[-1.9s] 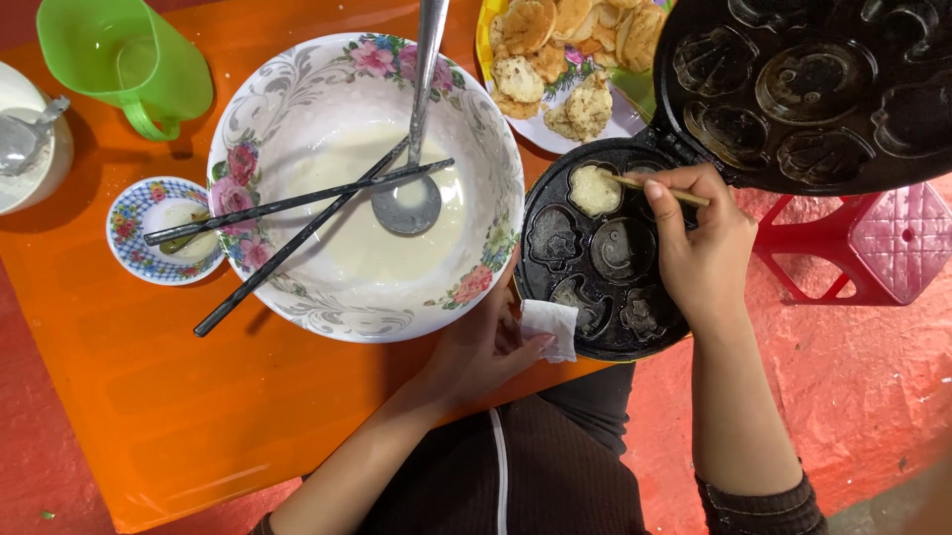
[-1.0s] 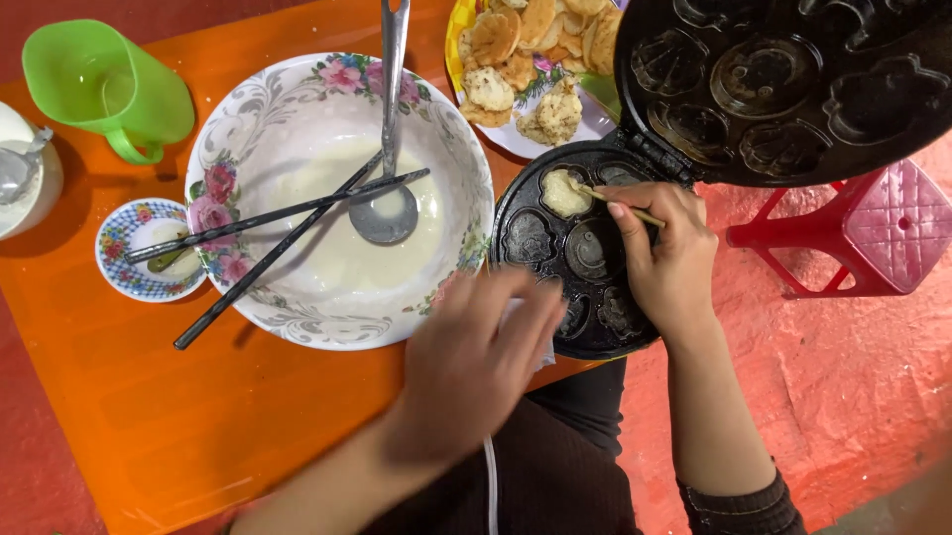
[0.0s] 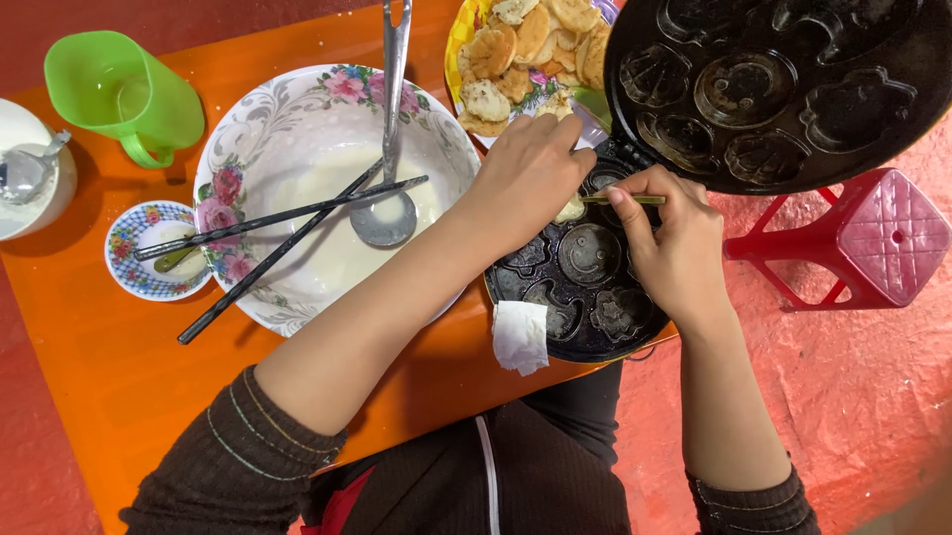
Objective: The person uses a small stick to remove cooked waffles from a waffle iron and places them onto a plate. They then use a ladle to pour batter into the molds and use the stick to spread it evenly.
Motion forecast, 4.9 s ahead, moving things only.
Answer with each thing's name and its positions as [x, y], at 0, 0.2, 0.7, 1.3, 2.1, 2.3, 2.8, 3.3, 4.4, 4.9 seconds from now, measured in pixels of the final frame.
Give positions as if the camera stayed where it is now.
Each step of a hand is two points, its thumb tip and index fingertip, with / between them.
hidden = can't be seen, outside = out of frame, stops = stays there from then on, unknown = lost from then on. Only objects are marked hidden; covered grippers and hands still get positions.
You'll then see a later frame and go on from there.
small green bamboo stick: [622, 199] [619, 196] [617, 202] [618, 208] [612, 204] [617, 209] [605, 215] [599, 217] [614, 206] [622, 197]
small pale shell-shaped waffle: [568, 207] [564, 205] [566, 206] [565, 210] [572, 200] [570, 197] [572, 194] [568, 192] [564, 189] [564, 186]
left hand: [570, 152]/[569, 169] [570, 154]/[572, 169] [579, 163]/[577, 172] [588, 164]/[569, 179] [563, 205]/[558, 193] [555, 201]/[552, 197] [554, 199]/[551, 200] [549, 195]/[546, 196] [539, 192]/[535, 192] [551, 192]/[544, 175]
right hand: [616, 190]/[620, 198] [617, 188]/[621, 197] [612, 192]/[621, 204] [612, 199]/[617, 211] [607, 190]/[604, 203] [618, 197]/[617, 207] [597, 204]/[601, 217] [592, 204]/[594, 215] [605, 200]/[611, 209] [622, 188]/[624, 196]

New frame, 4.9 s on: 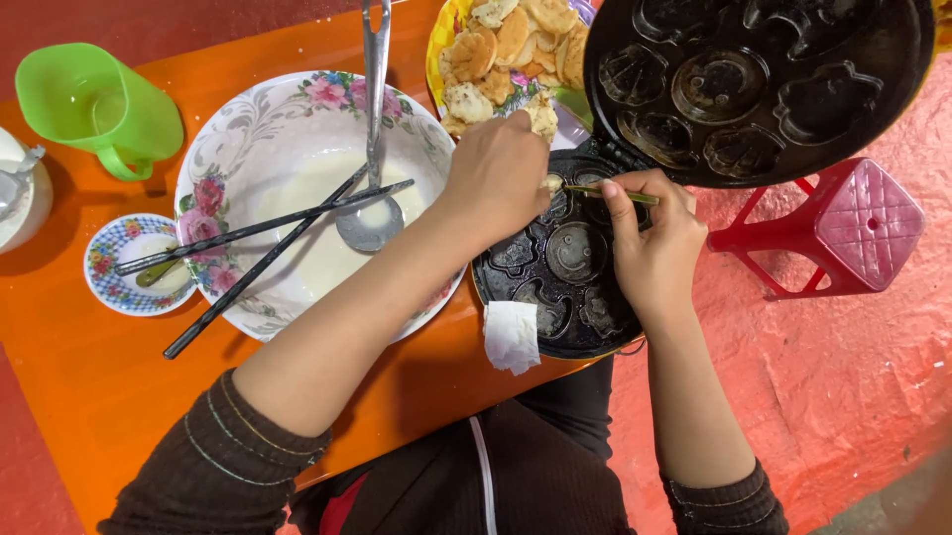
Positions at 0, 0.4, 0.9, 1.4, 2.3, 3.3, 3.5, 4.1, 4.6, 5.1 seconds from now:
small green bamboo stick: [610, 193] [599, 194] [594, 202] [598, 193] [596, 191] [585, 199] [583, 202] [584, 202] [592, 197] [594, 199]
small pale shell-shaped waffle: [552, 184] [552, 184] [551, 205] [554, 206] [552, 203] [551, 205] [546, 206] [549, 208] stops
left hand: [539, 191]/[531, 174] [540, 191]/[532, 181] [556, 172]/[554, 179] [548, 166]/[533, 187] [535, 169]/[520, 185] [524, 200]/[512, 201] [529, 180]/[515, 182] [528, 186]/[505, 201] [530, 184]/[508, 200] [531, 207]/[527, 189]
right hand: [609, 184]/[612, 193] [596, 186]/[601, 196] [584, 193]/[586, 203] [597, 185]/[597, 192] [579, 186]/[581, 190] [577, 198]/[575, 204] [575, 202]/[573, 207] [574, 203]/[575, 203] stops

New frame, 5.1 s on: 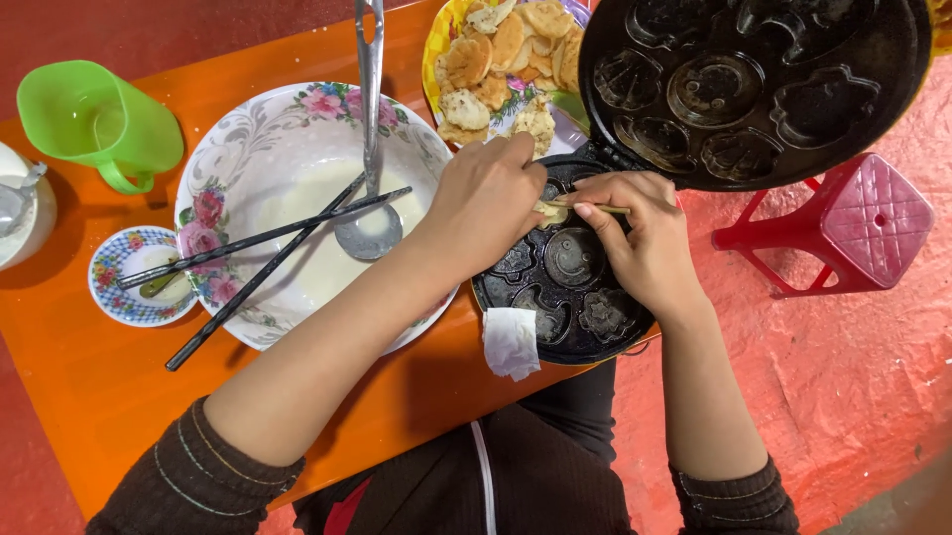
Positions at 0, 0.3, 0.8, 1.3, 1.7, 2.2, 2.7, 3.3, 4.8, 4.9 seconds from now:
small green bamboo stick: [588, 207] [595, 198] [596, 215] [602, 213] [587, 223] [584, 220] [573, 200] [571, 197] [573, 187] [570, 187]
left hand: [527, 214]/[522, 196] [533, 203]/[520, 205] [531, 197]/[518, 209] [535, 190]/[523, 211] [528, 191]/[514, 213] [522, 206]/[508, 219] [516, 193]/[500, 215] [518, 194]/[498, 219] [516, 210]/[495, 224] [516, 212]/[496, 224]
right hand: [572, 206]/[575, 209] [585, 199]/[585, 206] [586, 214]/[584, 217] [589, 211]/[590, 214] [575, 220]/[574, 221] [572, 218]/[570, 219] [566, 200]/[569, 205] [559, 197]/[565, 201] [558, 184]/[559, 185] [557, 184]/[558, 185]

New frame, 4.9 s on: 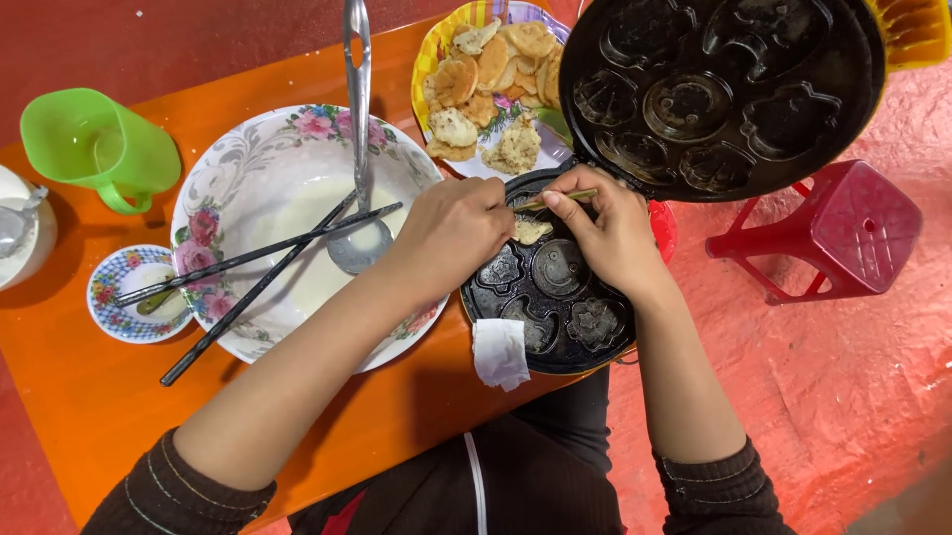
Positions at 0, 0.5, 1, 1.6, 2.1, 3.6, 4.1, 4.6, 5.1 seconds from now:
small green bamboo stick: [555, 199] [554, 212] [590, 216] [591, 209] [587, 201] [566, 231] [566, 227] [661, 266] [706, 285]
small pale shell-shaped waffle: [530, 230] [534, 242] [534, 237] [541, 234] [545, 226] [533, 221] [530, 209] [470, 130] hidden
left hand: [504, 224]/[485, 236] [504, 229]/[485, 241] [513, 216]/[506, 217] [536, 254]/[518, 238] [532, 230]/[520, 225] [515, 235]/[504, 221] [504, 214]/[499, 208] [481, 133]/[475, 126] [503, 125]/[507, 134]
right hand: [543, 196]/[544, 197] [538, 210]/[540, 210] [579, 207]/[577, 217] [581, 200]/[581, 214] [583, 187]/[576, 202] [557, 229]/[557, 232] [556, 225]/[558, 230] [662, 257]/[657, 260] [715, 276]/[709, 283]

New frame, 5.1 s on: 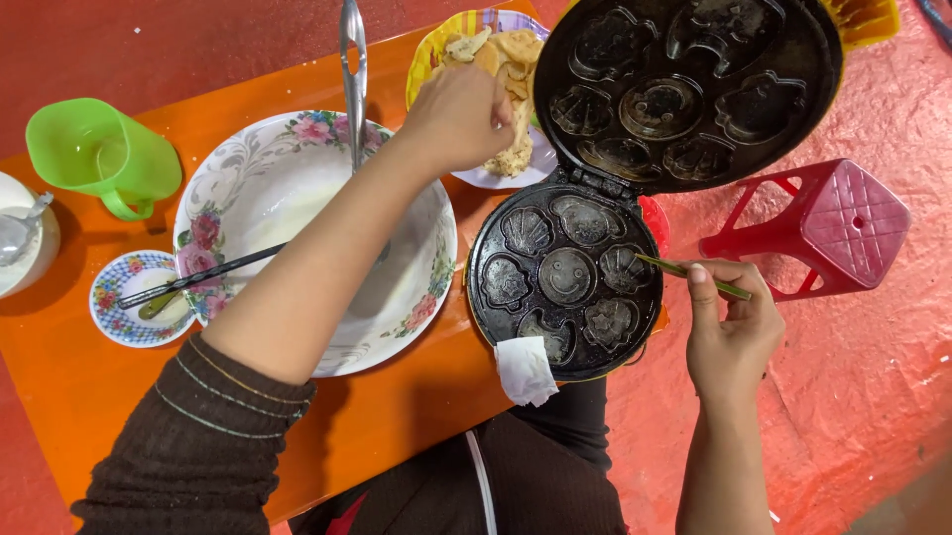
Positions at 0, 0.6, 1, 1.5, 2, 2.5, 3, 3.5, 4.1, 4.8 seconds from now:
small green bamboo stick: [693, 276] [711, 283] [715, 286] [712, 284] [711, 284] [672, 324] [631, 347] [616, 307] [572, 339] [574, 353]
folded white tissue: [525, 370] [525, 370] [525, 370] [525, 370] [525, 370] [516, 381] [506, 392] [506, 383] [498, 356] [500, 359]
left hand: [494, 127]/[498, 135] [477, 149]/[479, 145] [471, 141]/[496, 143] [515, 162]/[520, 114] [497, 151]/[518, 111] [550, 371]/[555, 383] [506, 407]/[502, 403] [500, 393]/[494, 385] [491, 376]/[501, 357] [497, 374]/[504, 360]
right hand: [702, 267]/[696, 275] [719, 271]/[712, 279] [723, 274]/[718, 282] [720, 274]/[715, 283] [718, 273]/[714, 282] [675, 316]/[666, 320] [635, 338]/[623, 346] [612, 301]/[613, 304] [568, 334]/[570, 341] [567, 351]/[569, 351]

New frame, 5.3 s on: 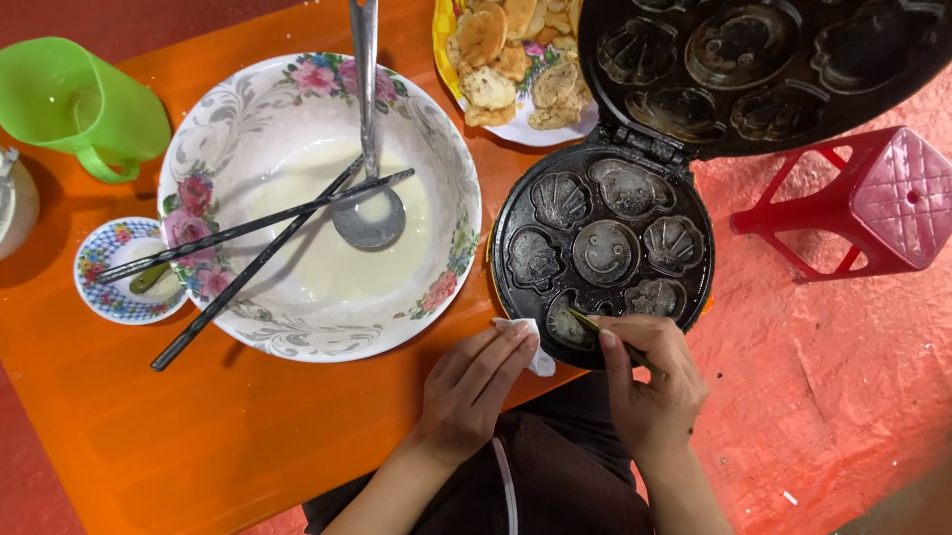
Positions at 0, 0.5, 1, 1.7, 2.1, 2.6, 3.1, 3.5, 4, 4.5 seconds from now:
small green bamboo stick: [610, 336] [610, 341] [650, 354] [659, 351] [653, 352] [657, 351] [646, 352] [655, 350] [697, 363] [593, 335]
left hand: [520, 360]/[534, 337] [520, 346]/[531, 333] [519, 345]/[531, 333] [519, 345]/[530, 332] [518, 344]/[529, 331] [519, 347]/[529, 332] [520, 338]/[531, 331] [519, 339]/[528, 330] [518, 344]/[528, 332] [515, 357]/[525, 337]
right hand: [614, 332]/[604, 332] [614, 335]/[607, 338] [645, 336]/[633, 346] [654, 334]/[641, 341] [645, 335]/[637, 346] [650, 328]/[640, 345] [628, 340]/[628, 351] [643, 339]/[636, 344] [684, 346]/[675, 349] [593, 332]/[585, 324]

